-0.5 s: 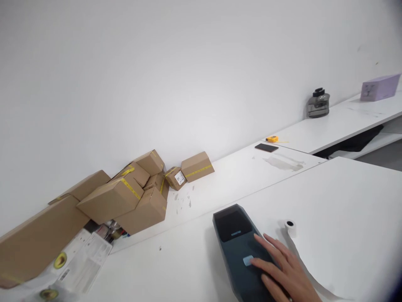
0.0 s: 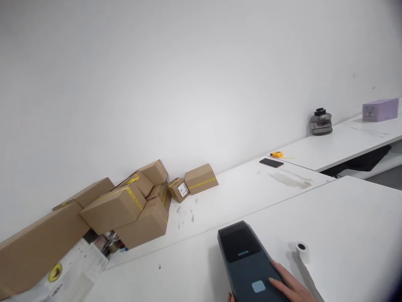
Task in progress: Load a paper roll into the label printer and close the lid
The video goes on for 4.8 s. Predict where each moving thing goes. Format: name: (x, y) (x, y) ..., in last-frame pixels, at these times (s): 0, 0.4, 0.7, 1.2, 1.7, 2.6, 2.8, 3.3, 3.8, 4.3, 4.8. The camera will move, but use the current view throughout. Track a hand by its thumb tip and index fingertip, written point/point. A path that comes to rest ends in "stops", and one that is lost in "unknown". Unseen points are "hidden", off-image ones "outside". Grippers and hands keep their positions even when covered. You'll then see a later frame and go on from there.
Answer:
dark teal label printer: (251, 270) (251, 269) (251, 268) (243, 251) (246, 254) (246, 257) stops
large white paper roll: hidden hidden (246, 262) (246, 262) (246, 262) (268, 222) (266, 216) (264, 222) stops
small white paper roll: (303, 251) (303, 251) (303, 251) (303, 251) (303, 251) (303, 251) (303, 251) (303, 251) (295, 260) outside outside

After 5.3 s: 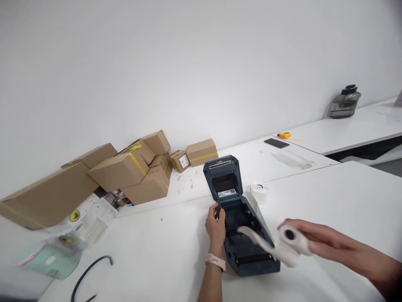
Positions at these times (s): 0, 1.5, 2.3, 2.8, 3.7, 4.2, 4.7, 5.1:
dark teal label printer: (237, 216) (238, 218) (237, 216) (242, 226) (243, 231) (243, 232) (243, 232) (244, 228)
small white paper roll: hidden (242, 219) (240, 228) stops
left hand: (221, 210)/(219, 205) (237, 239)/(231, 215) (253, 279)/(261, 284) (255, 288)/(262, 286) (240, 277)/(235, 260) (264, 279)/(268, 297) (219, 263)/(219, 252) (222, 249)/(217, 233)

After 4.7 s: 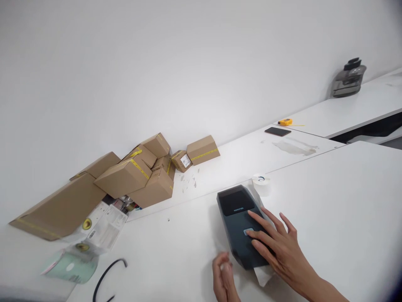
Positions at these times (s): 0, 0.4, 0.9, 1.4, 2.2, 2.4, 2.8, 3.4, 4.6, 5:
dark teal label printer: (244, 226) (246, 223) (242, 213) stops
large white paper roll: (261, 184) (261, 184) (261, 184) (261, 184) (261, 184) (261, 184) (261, 184) hidden (238, 217) (239, 217)
small white paper roll: (242, 224) (242, 224) (242, 224) (260, 213) (288, 196) (284, 199) stops
left hand: (222, 260)/(223, 249) (224, 246)/(219, 231) (226, 208)/(220, 200) (228, 210)/(221, 200) (227, 208)/(213, 200) (224, 208)/(212, 200) (222, 208)/(212, 200) (223, 210)/(226, 207) (222, 210)/(227, 207) (221, 210)/(225, 204)
right hand: (256, 242)/(246, 235) (276, 239)/(268, 214) (229, 163)/(229, 150) unknown

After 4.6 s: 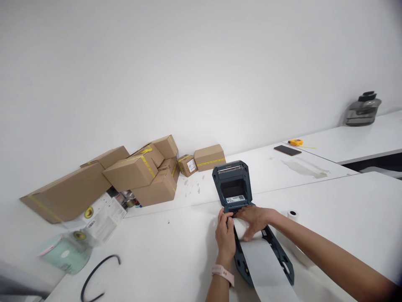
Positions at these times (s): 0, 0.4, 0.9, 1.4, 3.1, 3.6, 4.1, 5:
dark teal label printer: (249, 225) (249, 225) (249, 224) (254, 232) (256, 239) (256, 239) (256, 239) (252, 234)
left hand: (229, 218)/(234, 215) (229, 217)/(232, 212) (231, 225)/(224, 215) (217, 250)/(218, 247) (269, 295)/outside unknown
right hand: (248, 243)/(233, 219) (248, 244)/(232, 219) (241, 176)/(236, 174) (259, 203)/(249, 200) (299, 261)/(278, 240) (293, 266)/(279, 242) (260, 260)/(250, 248) unknown

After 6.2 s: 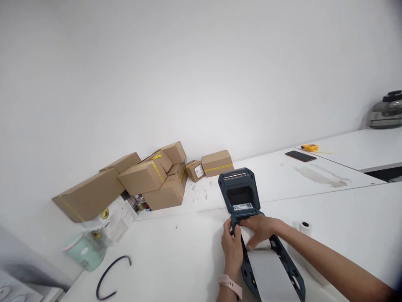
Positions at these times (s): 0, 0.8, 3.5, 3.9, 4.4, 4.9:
large white paper roll: (253, 237) hidden (267, 204) stops
small white paper roll: (305, 228) hidden hidden (257, 240) (256, 233) (256, 233)
left hand: (236, 225)/(232, 219) (237, 225)/(229, 218) (237, 224)/(239, 223) (239, 225)/(241, 222) (239, 227)/(241, 220) (257, 253)/(257, 244)

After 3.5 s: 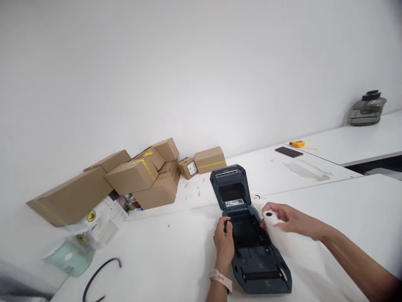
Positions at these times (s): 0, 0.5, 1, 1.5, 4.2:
dark teal label printer: (247, 230) (248, 230) (247, 230) (246, 232) (252, 242)
left hand: (229, 222)/(231, 220) (231, 223)/(233, 220) (231, 225)/(233, 218) (248, 250)/(249, 241) (243, 280)/(248, 273)

